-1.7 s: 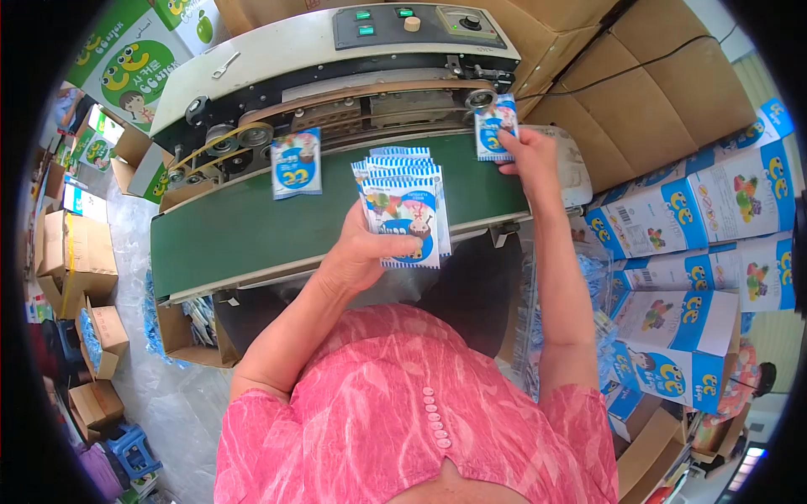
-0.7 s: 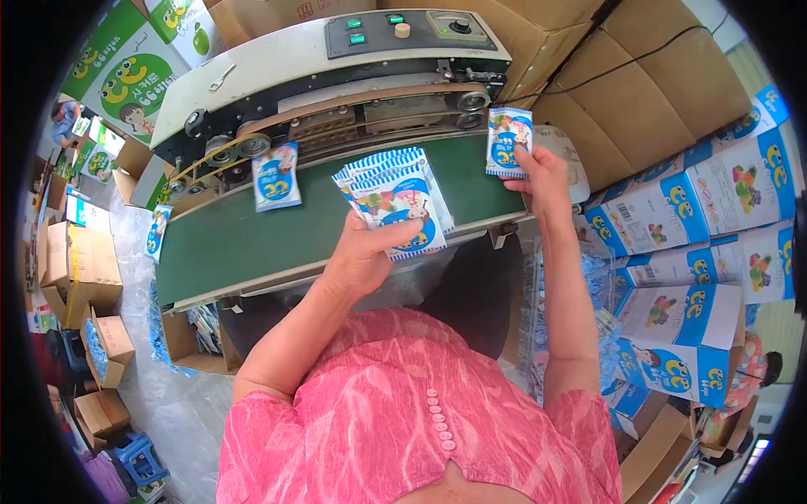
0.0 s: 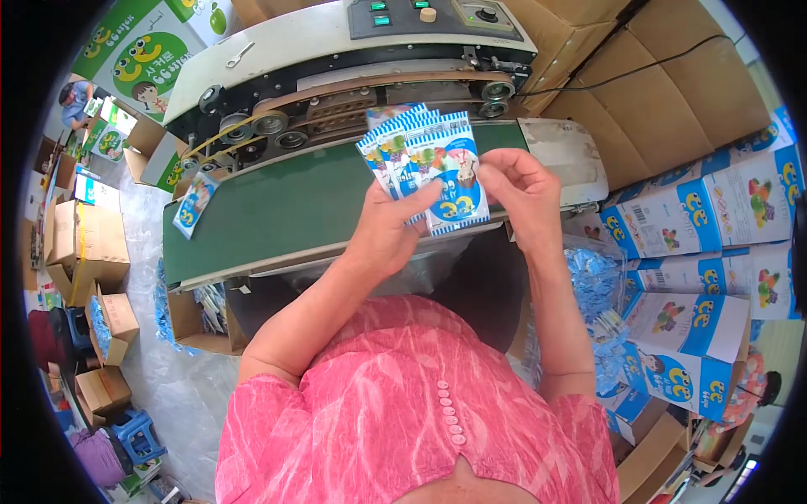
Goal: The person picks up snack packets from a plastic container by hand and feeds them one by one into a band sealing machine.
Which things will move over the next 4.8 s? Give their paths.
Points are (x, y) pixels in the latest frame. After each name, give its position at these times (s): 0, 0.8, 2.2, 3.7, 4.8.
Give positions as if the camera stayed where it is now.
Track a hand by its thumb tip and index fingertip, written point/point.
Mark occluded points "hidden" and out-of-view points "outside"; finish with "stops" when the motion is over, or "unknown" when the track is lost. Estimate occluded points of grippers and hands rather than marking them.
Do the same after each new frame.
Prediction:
stack of blue and white snack packets: (406, 164) (411, 164) (432, 171) (433, 170) (420, 173)
blue and white snack packet: (454, 183) (510, 126) (231, 196) hidden hidden
blue and white snack packet: hidden (439, 166) (386, 134) hidden hidden
blue and white snack packet: hidden hidden hidden (525, 150) (177, 208)
left hand: (447, 189)/(437, 153) (435, 184)/(427, 157) (453, 180)/(452, 163) (449, 172)/(454, 162) (422, 165)/(433, 153)
right hand: (477, 177)/(480, 168) (516, 117)/(515, 117) (477, 185)/(474, 177) (541, 153)/(531, 155) (522, 124)/(527, 118)

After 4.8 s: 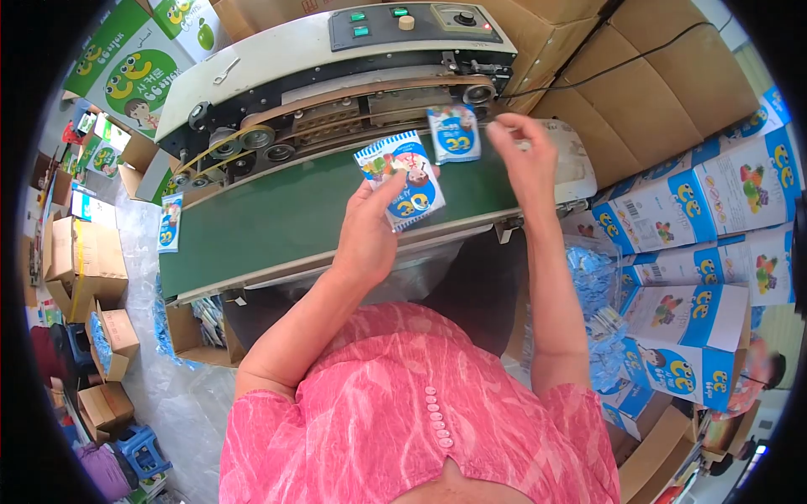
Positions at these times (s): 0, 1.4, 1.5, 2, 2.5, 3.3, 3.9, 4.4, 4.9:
stack of blue and white snack packets: hidden (580, 336) (580, 336) (585, 332) (607, 320) (581, 296) (536, 305) (547, 299) (549, 300)
left hand: (403, 172)/(414, 159) (523, 291)/(537, 274) (529, 291)/(542, 275) (541, 303)/(551, 290) (588, 346)/(608, 290) (572, 312)/(582, 275) (533, 309)/(537, 297) (542, 300)/(549, 287) (542, 299)/(550, 285)
right hand: (503, 126)/(509, 119) (591, 352)/(582, 327) (590, 350)/(576, 327) (589, 332)/(576, 319) (614, 318)/(600, 295) (521, 382)/(515, 380) (446, 325)/(448, 321) (471, 301)/(468, 301) (436, 313)/(436, 311)

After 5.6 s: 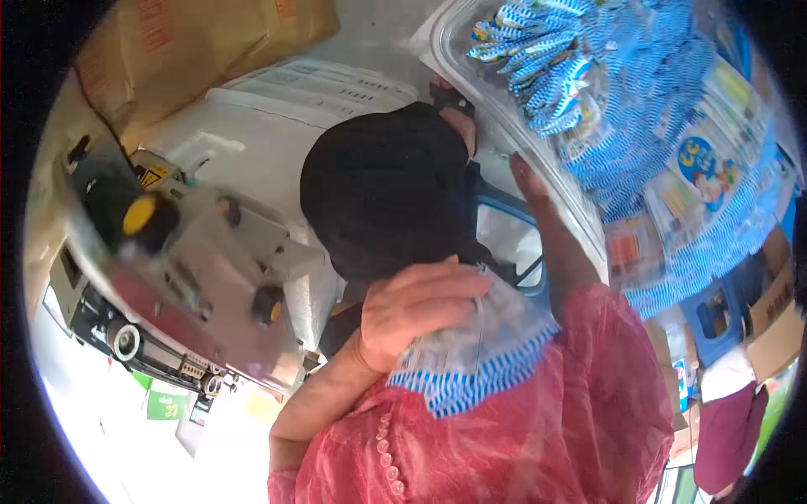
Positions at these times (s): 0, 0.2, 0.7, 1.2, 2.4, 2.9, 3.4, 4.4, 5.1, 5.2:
stack of blue and white snack packets: (477, 346) (467, 351) (385, 477) (331, 489) (251, 438) (241, 439) (240, 432) (239, 433) stops
blue and white snack packet: hidden (485, 168) (437, 436) (330, 487) (152, 351) (207, 433) (207, 433) hidden hidden hidden
blue and white snack packet: hidden hidden hidden hidden hidden (217, 386) (156, 392) (245, 407) stops
blue and white snack packet: hidden hidden hidden hidden hidden hidden hidden (212, 418) (143, 349) (133, 347)
left hand: (469, 337)/(470, 307) (467, 354)/(462, 325) (412, 485)/(403, 470) (362, 490)/(309, 486) (275, 452)/(243, 432) (258, 453)/(226, 434) (257, 447)/(229, 426) (258, 448)/(229, 428) unknown
right hand: (496, 173)/(499, 164) (497, 172)/(501, 163) (454, 426)/(474, 424) (352, 485)/(340, 488) (147, 348)/(149, 334) (232, 448)/(223, 446) (163, 389)/(162, 373) (224, 424)/(220, 414) (149, 361)/(146, 339) (138, 362)/(134, 339)

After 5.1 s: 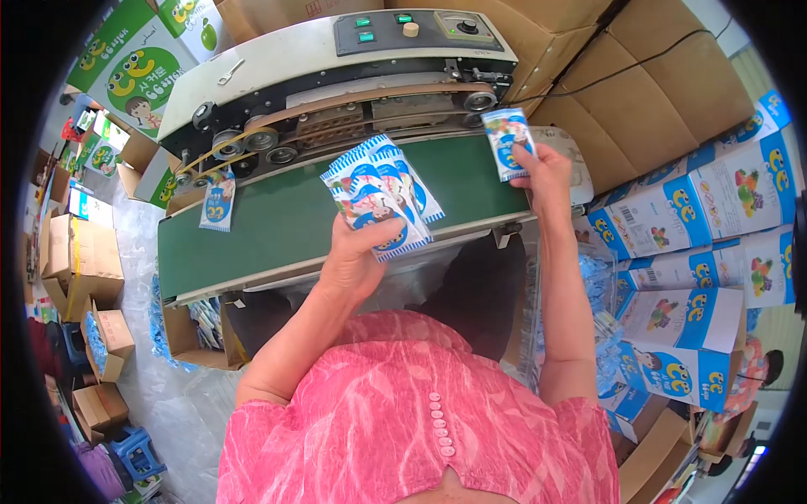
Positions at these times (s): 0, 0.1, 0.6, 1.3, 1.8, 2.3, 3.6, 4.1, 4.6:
stack of blue and white snack packets: (396, 202) (394, 201) (387, 197) (398, 200) (406, 202) (396, 198) (405, 191) (415, 199) (409, 195)
blue and white snack packet: (509, 144) (516, 139) (421, 140) (421, 140) (421, 140) (421, 140) hidden hidden hidden
blue and white snack packet: hidden hidden hidden (519, 138) (421, 129) (421, 129) hidden hidden hidden
blue and white snack packet: hidden hidden hidden hidden (459, 165) (485, 134) (215, 195) (215, 195) hidden
blue and white snack packet: hidden hidden hidden hidden hidden hidden hidden (463, 177) (513, 141)
right hand: (508, 146)/(505, 145) (520, 143)/(516, 143) (444, 189)/(438, 188) (521, 148)/(518, 149) (465, 184)/(458, 180) (495, 137)/(495, 138) (494, 146)/(488, 147) (481, 182)/(476, 180) (527, 135)/(520, 142)

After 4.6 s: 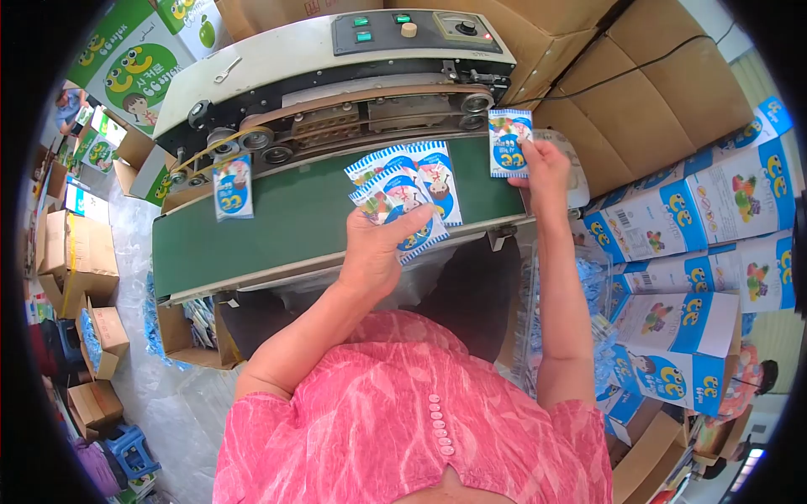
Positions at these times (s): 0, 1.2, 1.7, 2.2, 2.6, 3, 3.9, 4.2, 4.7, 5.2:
stack of blue and white snack packets: (403, 198) (390, 188) (427, 183) (418, 189) (433, 187) hidden hidden hidden hidden hidden
blue and white snack packet: (509, 144) (251, 183) (251, 183) hidden hidden hidden hidden hidden hidden hidden
blue and white snack packet: (435, 180) (441, 142) (441, 142) (441, 142) (441, 142) hidden hidden hidden hidden hidden
blue and white snack packet: hidden hidden (445, 195) (500, 134) (425, 132) (425, 132) (425, 132) hidden hidden hidden
blue and white snack packet: hidden hidden hidden hidden hidden (497, 132) (446, 206) (446, 206) hidden hidden
left hand: (429, 211)/(419, 182) (411, 189)/(411, 180) (439, 191)/(431, 172) (431, 186)/(433, 176) (445, 192)/(445, 176) (450, 214)/(449, 192) (515, 301)/(521, 291) (532, 313)/(538, 304) (529, 313)/(535, 303) (530, 303)/(536, 295)
right hand: (523, 138)/(516, 145) (474, 140)/(481, 137) (459, 203)/(457, 194) (504, 143)/(504, 142) (465, 197)/(461, 193) (501, 142)/(499, 145) (586, 346)/(585, 332) (589, 362)/(578, 342) (613, 348)/(607, 321) (608, 335)/(596, 323)

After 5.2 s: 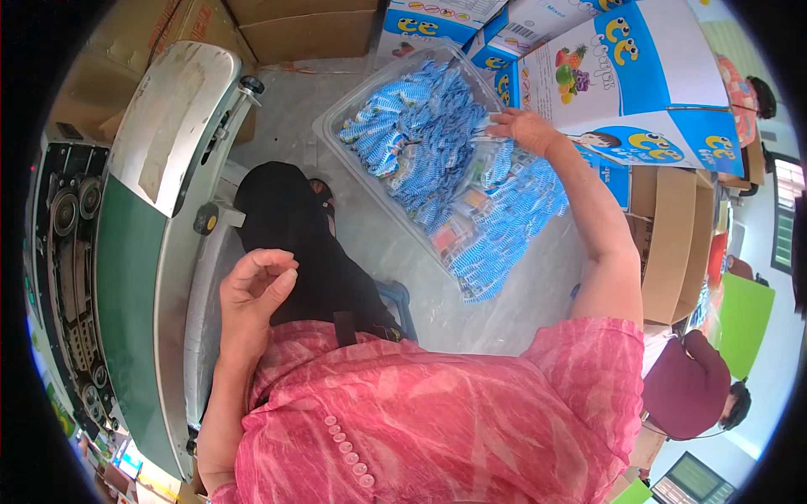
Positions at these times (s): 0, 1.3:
stack of blue and white snack packets: (499, 136) (430, 172)
left hand: (292, 276)/(289, 259) (435, 202)/(422, 90)
right hand: (517, 135)/(489, 131) (440, 145)/(406, 19)

